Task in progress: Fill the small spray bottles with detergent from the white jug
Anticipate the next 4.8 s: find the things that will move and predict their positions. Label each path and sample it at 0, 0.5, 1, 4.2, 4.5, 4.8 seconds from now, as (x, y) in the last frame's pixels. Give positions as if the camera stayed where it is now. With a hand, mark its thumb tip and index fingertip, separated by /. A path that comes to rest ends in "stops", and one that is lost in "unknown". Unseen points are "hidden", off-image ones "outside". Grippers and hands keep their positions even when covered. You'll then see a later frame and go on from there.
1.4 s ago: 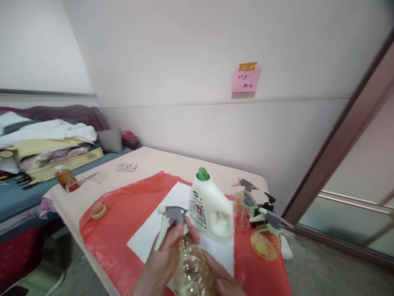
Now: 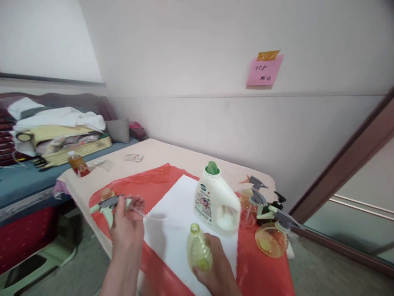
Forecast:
yellow-green ribbed spray bottle: (199, 249) (186, 244) stops
grey and pale green spray head with tube: (110, 205) (119, 202) (114, 203) (111, 206) stops
white detergent jug with green spout: (216, 201) (216, 201) (214, 200) (296, 255) stops
left hand: (126, 195)/(132, 196) (131, 194)/(136, 197) (127, 196)/(131, 198) (121, 197)/(125, 200) stops
right hand: (198, 267)/(200, 236) (188, 259)/(199, 229) (206, 206)/(217, 197) (263, 241)/(234, 213) stops

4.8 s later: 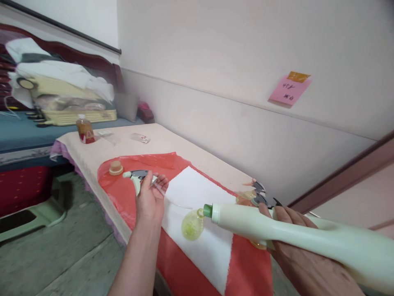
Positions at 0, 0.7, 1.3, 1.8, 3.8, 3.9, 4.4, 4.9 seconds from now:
white detergent jug with green spout: (314, 243) (314, 241) (313, 239) (314, 238) (303, 228) (303, 227) (302, 225) (300, 222)
right hand: (284, 231)/(263, 204) (288, 230)/(263, 204) (289, 227)/(266, 205) (295, 229)/(266, 206) (288, 224)/(254, 203) (284, 225)/(256, 202) (287, 225)/(255, 202) (290, 225)/(252, 199)

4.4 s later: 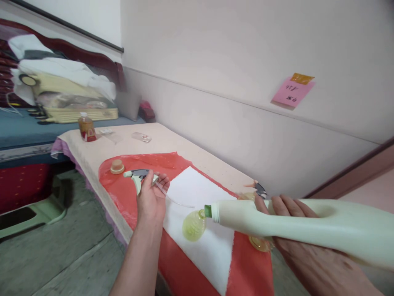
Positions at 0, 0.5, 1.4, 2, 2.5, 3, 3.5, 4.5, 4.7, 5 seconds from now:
yellow-green ribbed spray bottle: (194, 226) (194, 226) (194, 226) (194, 226) (194, 226) (194, 226) (194, 226) (196, 226) (204, 224) (214, 223)
grey and pale green spray head with tube: (140, 176) (138, 176) (138, 176) (139, 176) (140, 176) (143, 176) (144, 174) (171, 173) (177, 175) (197, 182)
white detergent jug with green spout: (311, 227) (309, 223) (310, 221) (309, 223) (313, 230) (247, 196) (222, 183) stops
left hand: (152, 170)/(157, 174) (152, 170)/(156, 174) (151, 170)/(155, 174) (151, 170)/(156, 174) (153, 170)/(157, 174) (156, 170)/(159, 174) (158, 169)/(161, 172) (184, 171)/(183, 174) (190, 173)/(190, 175) (208, 183)/(208, 184)
right hand: (294, 226)/(261, 203) (298, 226)/(258, 200) (296, 232)/(250, 197) (293, 230)/(252, 199) (292, 232)/(259, 201) unknown

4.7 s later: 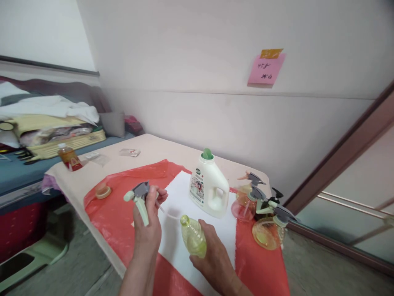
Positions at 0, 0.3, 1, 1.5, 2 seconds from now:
yellow-green ribbed spray bottle: (193, 237) (200, 235) (213, 242) (210, 237) (209, 239)
grey and pale green spray head with tube: (140, 193) (165, 195) (180, 196) (176, 195) (175, 197)
left hand: (154, 187)/(158, 189) (177, 194)/(181, 194) (192, 196)/(193, 202) (189, 194)/(190, 200) (189, 194)/(187, 199)
right hand: (200, 256)/(198, 221) (205, 252)/(210, 220) (225, 228)/(208, 230) (221, 226)/(196, 236) (224, 229)/(191, 242)

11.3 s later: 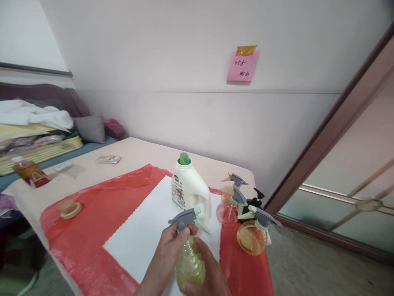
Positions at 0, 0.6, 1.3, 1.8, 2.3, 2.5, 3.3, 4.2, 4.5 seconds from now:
yellow-green ribbed spray bottle: (190, 265) (184, 259) (187, 257) (190, 253) (190, 256) (191, 258) (195, 259) (183, 260) (180, 263)
grey and pale green spray head with tube: (187, 219) (166, 208) (166, 208) (172, 203) (168, 209) (168, 209) (168, 207) (147, 202) (102, 202)
left hand: (187, 226)/(192, 229) (165, 213)/(172, 215) (166, 213)/(174, 213) (170, 218)/(177, 208) (172, 222)/(175, 211) (171, 223)/(178, 210) (171, 216)/(181, 214) (151, 208)/(160, 205) (111, 203)/(118, 201)

